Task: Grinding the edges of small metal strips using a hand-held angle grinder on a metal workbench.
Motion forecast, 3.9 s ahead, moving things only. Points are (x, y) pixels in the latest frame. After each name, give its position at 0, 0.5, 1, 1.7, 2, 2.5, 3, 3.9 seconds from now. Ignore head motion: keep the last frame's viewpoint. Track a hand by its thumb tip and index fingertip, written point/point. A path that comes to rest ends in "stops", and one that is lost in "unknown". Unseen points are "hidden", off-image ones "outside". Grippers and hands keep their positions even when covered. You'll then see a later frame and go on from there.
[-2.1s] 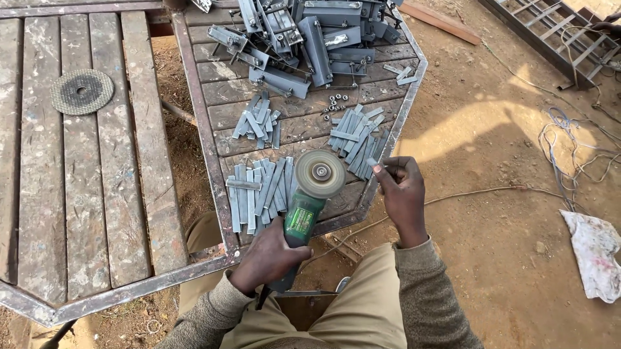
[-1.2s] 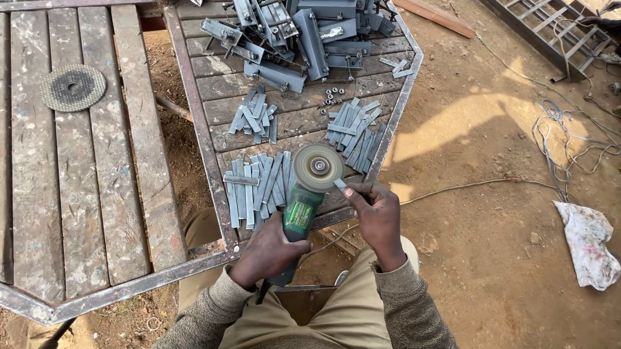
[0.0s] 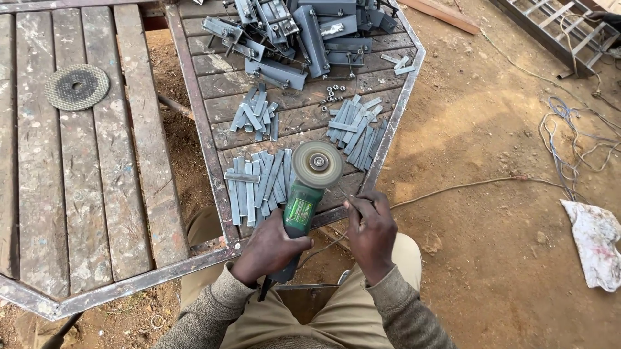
small flat metal strip: (353, 198) (360, 191) (355, 194) (363, 181) (367, 187) (354, 188) (346, 191) (361, 183)
right hand: (351, 205)/(351, 202) (363, 184)/(359, 188) (354, 193)/(351, 189) (363, 189)/(361, 174) (368, 183)/(363, 178) (347, 184)/(349, 186) (346, 198)/(346, 199) (363, 176)/(365, 183)

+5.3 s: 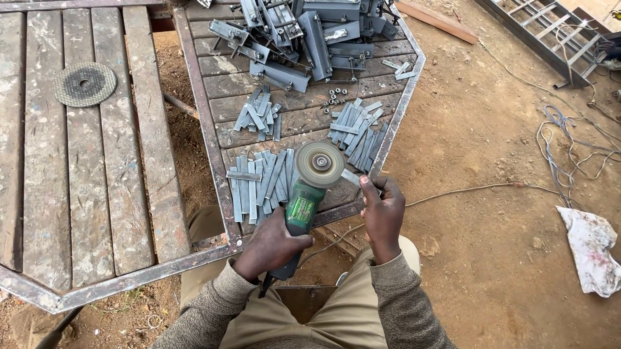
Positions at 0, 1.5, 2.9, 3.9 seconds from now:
small flat metal strip: (359, 182) (353, 182) (357, 184) (296, 187)
right hand: (363, 176)/(364, 186) (360, 185)/(353, 182) (364, 184)/(362, 186) (297, 191)/(298, 187)

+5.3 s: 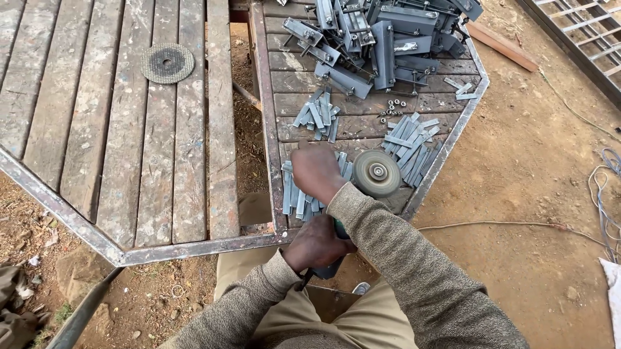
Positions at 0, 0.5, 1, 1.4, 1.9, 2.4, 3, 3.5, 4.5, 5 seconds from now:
green angle grinder: (357, 202) (351, 210) (358, 208) (364, 204) (366, 204) (356, 205) (361, 199) (373, 198) (389, 184) (386, 187)
small flat metal strip: hidden (318, 107) (311, 122) stops
small bunch of short metal strips: (461, 89) (461, 89) (461, 89) (461, 89) (461, 89) (461, 91) (462, 92) (453, 98) (459, 111) (459, 111)
left hand: (360, 246)/(341, 245) (360, 244)/(333, 227) (360, 249)/(336, 230) (356, 247)/(339, 229) (356, 248)/(339, 222) (347, 251)/(324, 220) (352, 250)/(329, 215) (362, 243)/(344, 224) (398, 209)/(372, 200) (398, 207)/(377, 204)
right hand: (299, 166)/(299, 166) (317, 117)/(321, 107) (350, 93)/(350, 85) (434, 115)/(433, 116) (472, 113)/(465, 108) (454, 94)/(450, 87) (457, 98)/(460, 95) (443, 109)/(450, 104) (374, 242)/(386, 225) (371, 242)/(384, 228)

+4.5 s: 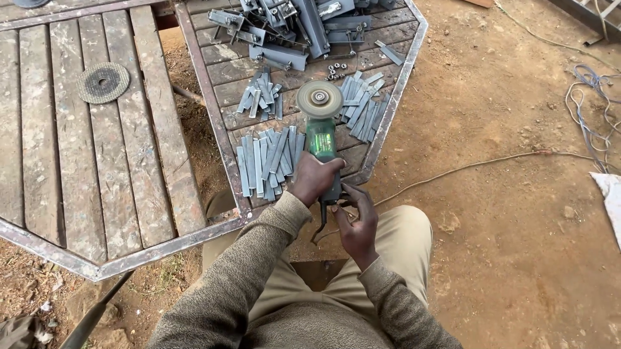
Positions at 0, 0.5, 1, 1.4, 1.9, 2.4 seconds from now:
left hand: (352, 165)/(330, 164) (352, 163)/(336, 167) (344, 162)/(311, 156) (338, 157)/(309, 141) (354, 188)/(317, 152) (347, 256)/(315, 172)
right hand: (337, 202)/(344, 183) (334, 203)/(344, 186) (320, 210)/(341, 188) (326, 205)/(341, 189) (295, 235)/(308, 207) (297, 259)/(301, 233)

